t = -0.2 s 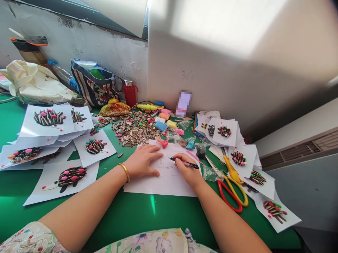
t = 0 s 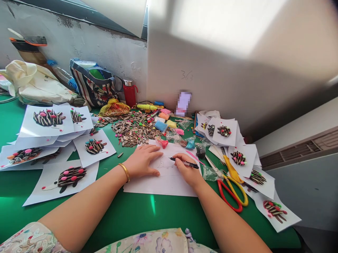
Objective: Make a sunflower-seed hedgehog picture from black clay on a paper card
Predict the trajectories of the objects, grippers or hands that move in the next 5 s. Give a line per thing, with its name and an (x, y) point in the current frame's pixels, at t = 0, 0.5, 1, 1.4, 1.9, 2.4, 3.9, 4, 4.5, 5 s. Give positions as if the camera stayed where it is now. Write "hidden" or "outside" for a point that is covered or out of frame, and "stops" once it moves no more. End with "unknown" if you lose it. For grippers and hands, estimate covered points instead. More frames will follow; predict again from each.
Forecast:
black marker pen: (185, 162) (186, 161) (184, 162) (180, 164) (177, 164) (178, 163) (181, 164) (181, 164) stops

